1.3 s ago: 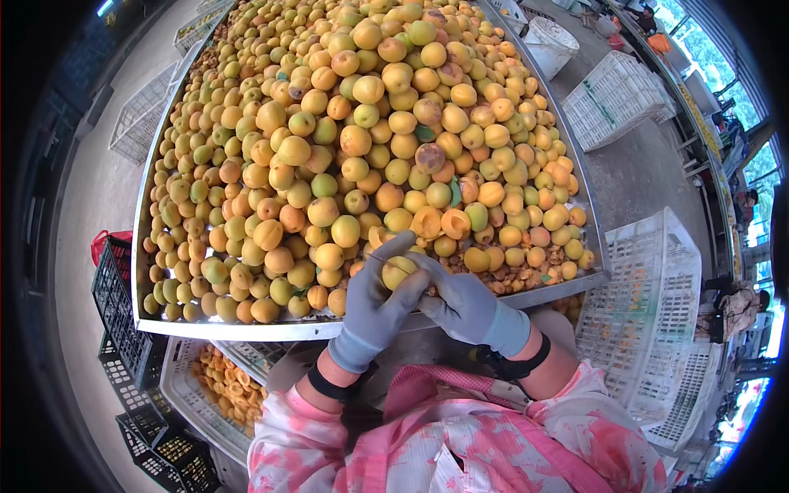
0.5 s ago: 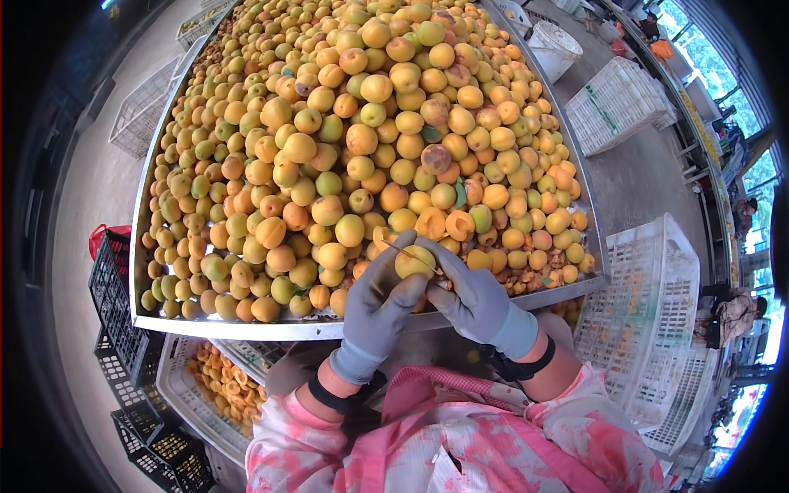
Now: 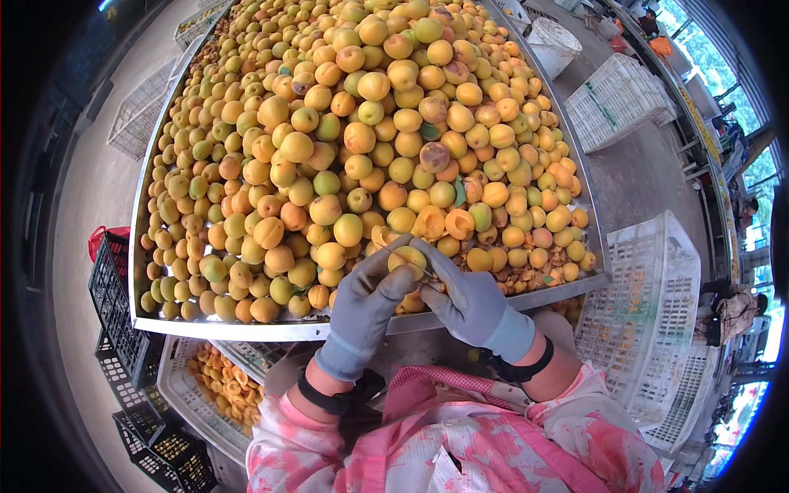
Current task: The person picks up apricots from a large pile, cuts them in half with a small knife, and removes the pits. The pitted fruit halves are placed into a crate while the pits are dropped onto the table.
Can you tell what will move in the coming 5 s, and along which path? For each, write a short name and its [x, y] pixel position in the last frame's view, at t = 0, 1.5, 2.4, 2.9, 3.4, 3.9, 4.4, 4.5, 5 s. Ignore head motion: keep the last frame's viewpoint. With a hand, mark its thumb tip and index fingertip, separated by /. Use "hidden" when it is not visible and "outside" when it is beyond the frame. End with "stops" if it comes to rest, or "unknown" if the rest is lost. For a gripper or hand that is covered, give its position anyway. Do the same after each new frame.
small curved knife with red handle: [423, 272] [404, 268] [415, 288] [411, 313] [427, 345] [439, 297] [428, 291] [431, 292] [436, 291]
yellow-green apricot: [407, 263] [389, 264] [398, 281] [397, 302] [414, 336] [414, 284] [403, 277] [405, 279] [413, 277]
left hand: [413, 275]/[406, 237] [409, 269]/[391, 229] [420, 289]/[394, 242] [423, 317]/[421, 290] [436, 349]/[437, 320] [428, 307]/[412, 264] [414, 297]/[400, 259] [417, 302]/[399, 257] [421, 296]/[406, 262]
right hand: [424, 291]/[424, 233] [399, 295]/[402, 233] [411, 314]/[407, 250] [415, 330]/[384, 266] [420, 364]/[395, 315] [423, 312]/[417, 241] [403, 308]/[404, 239] [406, 309]/[405, 242] [416, 303]/[407, 236]

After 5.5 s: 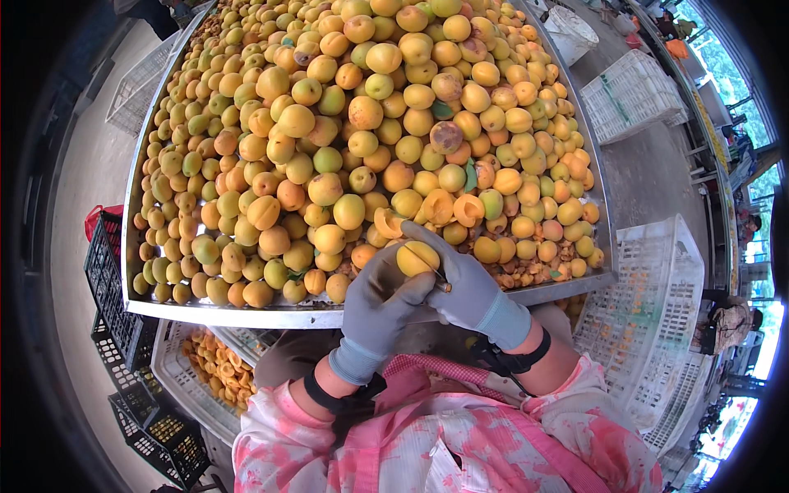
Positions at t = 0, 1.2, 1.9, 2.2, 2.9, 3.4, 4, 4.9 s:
small curved knife with red handle: [440, 276] [412, 266] [424, 324] [430, 331] [425, 301] [424, 302] [443, 281] [438, 258]
yellow-green apricot: [418, 259] [400, 258] [406, 314] [411, 324] [415, 289] [414, 291] [414, 276] [412, 268]
left hand: [430, 281]/[414, 242] [422, 269]/[397, 235] [430, 330]/[429, 300] [433, 337]/[431, 303] [426, 304]/[422, 270] [425, 307]/[422, 279] [417, 294]/[419, 260] [432, 289]/[411, 241]
right hand: [419, 284]/[412, 217] [412, 294]/[406, 217] [427, 342]/[387, 287] [426, 354]/[388, 301] [418, 312]/[394, 251] [429, 311]/[391, 251] [433, 299]/[404, 238] [413, 256]/[410, 240]

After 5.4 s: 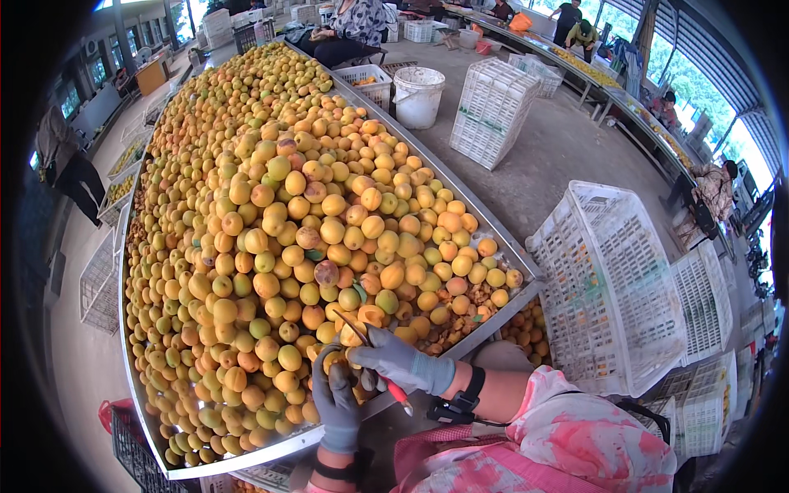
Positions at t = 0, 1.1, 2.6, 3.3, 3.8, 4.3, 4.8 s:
small curved knife with red handle: [372, 349] [385, 306] [401, 327] [366, 356] [343, 349] [357, 303] [359, 301]
yellow-green apricot: [338, 362] [376, 380] [364, 367] [364, 370] [365, 371] [365, 371] [339, 375]
left hand: [336, 364]/[338, 349] [378, 380]/[385, 364] [383, 364]/[369, 352] [380, 362]/[363, 353] [386, 364]/[370, 351] [385, 370]/[383, 353] [335, 361]/[339, 353]
right hand: [350, 353]/[345, 349] [370, 296]/[362, 273] [363, 336]/[360, 342] [330, 364]/[335, 358] [315, 380]/[339, 368] [344, 307]/[360, 339] [339, 296]/[335, 319]

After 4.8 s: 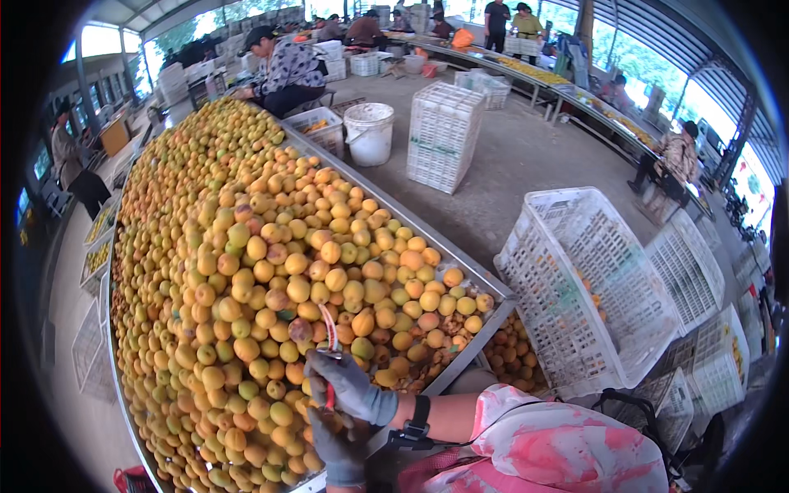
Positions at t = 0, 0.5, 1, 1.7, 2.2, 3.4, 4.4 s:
small curved knife with red handle: [332, 352] [316, 361] [325, 354] [351, 328] [351, 337] [328, 391] [319, 422]
yellow-green apricot: [330, 422] [335, 423] [340, 424] [327, 406] hidden hidden hidden
left hand: [323, 410]/[327, 401] [308, 402]/[338, 389] [332, 408]/[354, 394] [349, 402]/[335, 389] [300, 415]/[297, 391] [286, 420]/[300, 393] [293, 432]/[308, 404]
right hand: [311, 351]/[312, 372] [294, 365]/[303, 382] [309, 356]/[320, 381] [331, 327]/[340, 360] [333, 341]/[340, 363] [330, 399]/[315, 381] [317, 428]/[303, 397]

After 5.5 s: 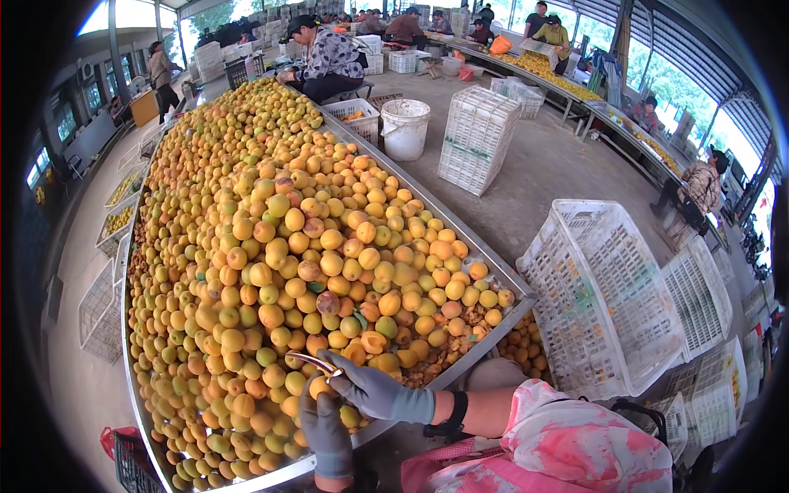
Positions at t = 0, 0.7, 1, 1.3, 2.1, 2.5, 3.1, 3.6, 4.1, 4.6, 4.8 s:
small curved knife with red handle: [333, 372] [346, 381] [347, 370] [355, 384] [359, 384] [345, 391] [346, 385] [354, 388] [350, 388] [350, 386] [360, 391]
orange apricot: [323, 388] [330, 387] [322, 380] [319, 382] [327, 383] [324, 391] [329, 386] [337, 388] [336, 388] [339, 388] [341, 393]
left hand: [321, 393]/[322, 374] [335, 393]/[326, 373] [321, 386]/[319, 366] [306, 391]/[319, 365] [310, 389]/[329, 362] [317, 396]/[325, 372] [323, 394]/[332, 369] [337, 398]/[334, 370] [339, 396]/[332, 371] [341, 396]/[341, 378] [350, 400]/[330, 377]
right hand: [333, 380]/[324, 349] [353, 371]/[346, 395] [352, 371]/[340, 381] [355, 393]/[342, 360] [358, 395]/[350, 362] [350, 403]/[338, 367] [354, 399]/[342, 360] [363, 405]/[346, 368] stops

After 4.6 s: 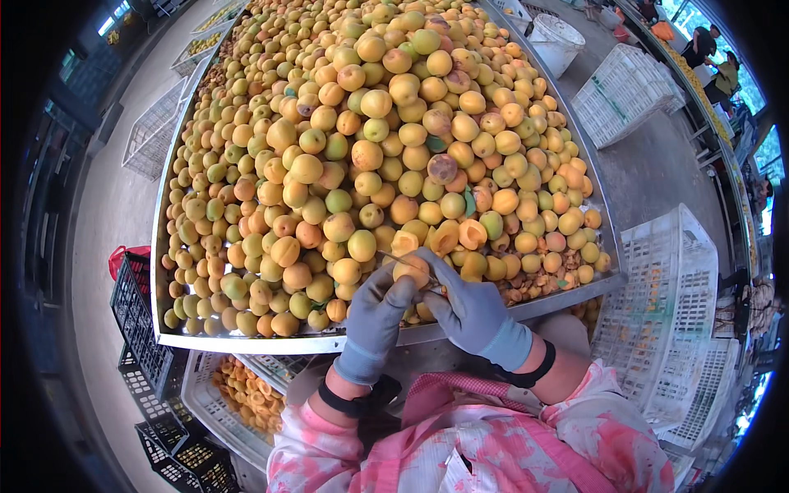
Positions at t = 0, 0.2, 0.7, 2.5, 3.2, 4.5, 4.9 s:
small curved knife with red handle: [425, 274] [435, 285] [431, 290] [422, 290] [431, 289] [465, 224] [478, 223]
orange apricot: [411, 271] [414, 278] [407, 283] [402, 286] [408, 283] hidden hidden
left hand: [414, 282]/[414, 258] [425, 293]/[407, 254] [422, 296]/[402, 255] [421, 291]/[409, 256] [426, 288]/[412, 251] [421, 287]/[410, 239] [437, 297]/[433, 244]
right hand: [426, 301]/[428, 243] [430, 302]/[429, 245] [423, 306]/[421, 249] [425, 316]/[415, 270] [426, 306]/[418, 259] [447, 234]/[444, 231] [460, 233]/[455, 225]

